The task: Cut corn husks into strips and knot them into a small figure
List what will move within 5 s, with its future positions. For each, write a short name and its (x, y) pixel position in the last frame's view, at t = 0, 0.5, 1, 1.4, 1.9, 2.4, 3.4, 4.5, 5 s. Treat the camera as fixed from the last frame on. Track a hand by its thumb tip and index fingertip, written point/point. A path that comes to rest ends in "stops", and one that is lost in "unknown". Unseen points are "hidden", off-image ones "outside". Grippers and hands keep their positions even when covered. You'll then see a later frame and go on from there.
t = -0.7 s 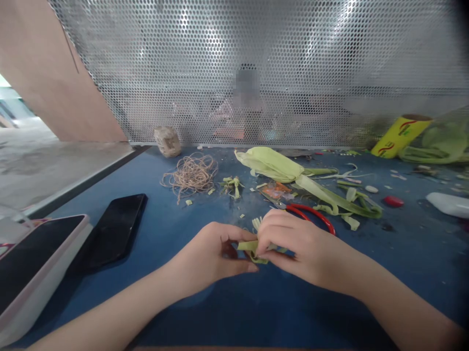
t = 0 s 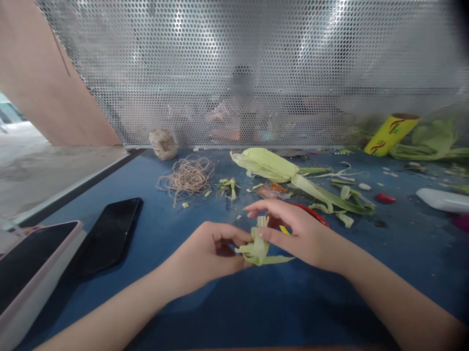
knotted green corn husk strips: (258, 249) (256, 246) (257, 232) (261, 228) (258, 233) (258, 231) (261, 213) (250, 233) (240, 229)
left hand: (256, 264)/(258, 255) (257, 257)/(258, 243) (257, 252)/(240, 225) (255, 263)/(236, 231) (251, 227)/(240, 236) (246, 224)/(241, 231) (248, 247)/(240, 212) (261, 247)/(255, 224) (255, 237)/(253, 230)
right hand: (256, 235)/(246, 217) (251, 226)/(256, 227) (248, 251)/(248, 224) (251, 243)/(252, 222) (247, 250)/(251, 222) (249, 248)/(252, 224) (257, 223)/(264, 210) (257, 224)/(251, 225) (260, 225)/(256, 229)

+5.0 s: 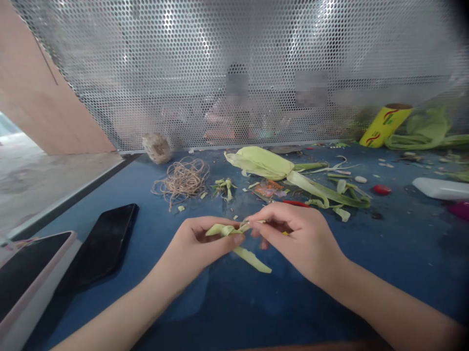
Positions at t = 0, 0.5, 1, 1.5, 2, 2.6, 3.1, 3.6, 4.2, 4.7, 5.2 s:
knotted green corn husk strips: (233, 231) (227, 225) (224, 221) (240, 230) (245, 228) (261, 218) (239, 235) (232, 235) (231, 233) (235, 237) (239, 226)
left hand: (248, 239)/(246, 231) (241, 235)/(235, 222) (238, 233)/(232, 223) (251, 255)/(240, 226) (238, 240)/(229, 208) (237, 237)/(227, 211) (251, 246)/(246, 218) (252, 244)/(246, 230) (249, 246)/(242, 231) (249, 247)/(246, 236) (233, 222)/(233, 216)
right hand: (252, 226)/(248, 231) (241, 250)/(241, 217) (243, 257)/(237, 217) (235, 237)/(225, 225) (232, 241)/(235, 233) (246, 221)/(254, 218) (238, 225)/(228, 241) (240, 231)/(241, 235) (242, 236)/(240, 217) (230, 250)/(228, 215) (241, 233)/(229, 212)

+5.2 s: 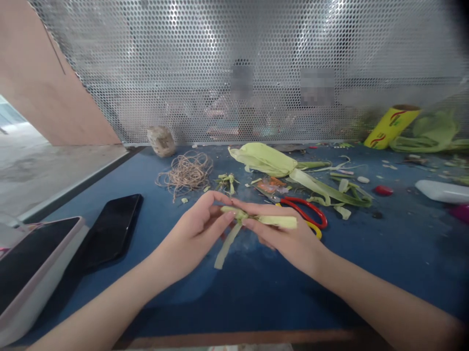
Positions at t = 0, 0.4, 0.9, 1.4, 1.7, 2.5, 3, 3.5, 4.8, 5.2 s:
knotted green corn husk strips: (241, 216) (243, 221) (248, 214) (255, 210) (252, 211) (236, 224) (233, 221) (244, 239) (241, 223) (242, 231)
left hand: (236, 212)/(236, 207) (233, 216)/(229, 226) (222, 207)/(215, 214) (244, 227)/(230, 196) (236, 220)/(225, 189) (238, 229)/(241, 228) (236, 229)/(236, 221) (243, 251)/(228, 191) (241, 231)/(244, 215) (248, 238)/(245, 238)
right hand: (244, 222)/(232, 203) (239, 228)/(237, 227) (244, 220)/(242, 223) (245, 217)/(249, 213) (243, 222)/(244, 214) (248, 229)/(237, 211) (254, 226)/(246, 221) (241, 253)/(231, 238) (243, 221)/(239, 226) (243, 233)/(242, 235)

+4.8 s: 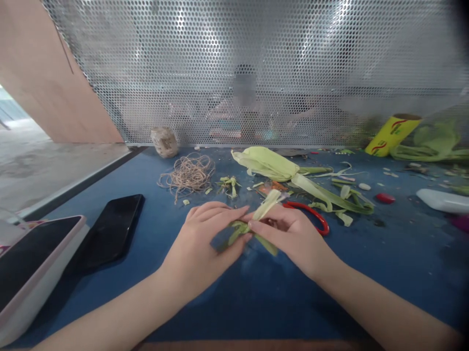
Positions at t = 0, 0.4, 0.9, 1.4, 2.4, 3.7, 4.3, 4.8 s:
knotted green corn husk strips: (245, 227) (247, 235) (241, 229) (242, 232) (242, 232) (254, 225) (259, 214) (255, 220)
left hand: (245, 235)/(248, 218) (252, 243)/(250, 242) (242, 231)/(241, 233) (242, 239)/(243, 240) (244, 241)/(248, 230) (235, 226)/(240, 222) (233, 208)/(225, 199) (255, 234)/(236, 199)
right hand: (248, 225)/(243, 230) (248, 237)/(247, 239) (247, 237)/(250, 223) (251, 234)/(255, 246) (253, 240)/(246, 210) (249, 231)/(248, 238) (258, 205)/(244, 216) (247, 226)/(244, 221)

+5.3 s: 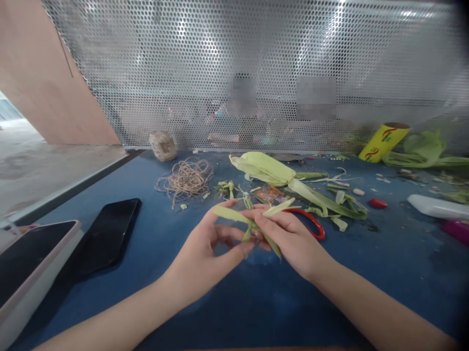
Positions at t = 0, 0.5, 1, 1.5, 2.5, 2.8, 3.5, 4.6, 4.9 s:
knotted green corn husk strips: (252, 223) (249, 229) (243, 232) (241, 229) (248, 232) (253, 247) (249, 245) (238, 227) (235, 227)
left hand: (252, 244)/(236, 202) (256, 241)/(244, 228) (249, 237)/(242, 239) (243, 235)/(240, 236) (237, 236)/(231, 217) (230, 254)/(241, 244) (230, 236)/(241, 241) (242, 233)/(246, 229) (243, 228)/(242, 227)
right hand: (252, 216)/(238, 217) (251, 219)/(237, 197) (251, 225)/(234, 209) (254, 222)/(232, 211) (247, 238)/(244, 234) (253, 257)/(244, 239) (239, 256)/(237, 251) (247, 239)/(248, 197) (247, 238)/(245, 198)

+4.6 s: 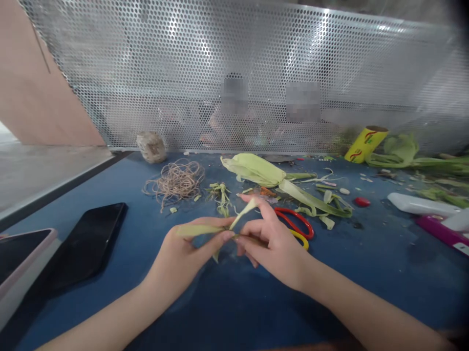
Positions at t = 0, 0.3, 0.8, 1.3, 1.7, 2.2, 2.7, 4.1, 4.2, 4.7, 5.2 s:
knotted green corn husk strips: (229, 231) (225, 231) (220, 228) (224, 228) (227, 229) (227, 228) (234, 232) (234, 238) (234, 237) (229, 238) (229, 246)
left hand: (232, 236)/(236, 233) (233, 231)/(232, 231) (229, 228)/(225, 225) (228, 224)/(228, 222) (233, 235)/(229, 225) (225, 237)/(228, 228) (238, 243)/(238, 228) (243, 251)/(243, 254) (243, 248)/(242, 255) (235, 244)/(234, 254) (238, 265)/(234, 274)
right hand: (237, 243)/(238, 200) (238, 242)/(235, 201) (241, 235)/(233, 204) (236, 249)/(226, 247) (238, 261)/(227, 265) (241, 231)/(232, 232) (238, 228)/(238, 237) (239, 238)/(240, 234) (240, 236)/(242, 233) (255, 235)/(240, 233) (234, 251)/(222, 256)

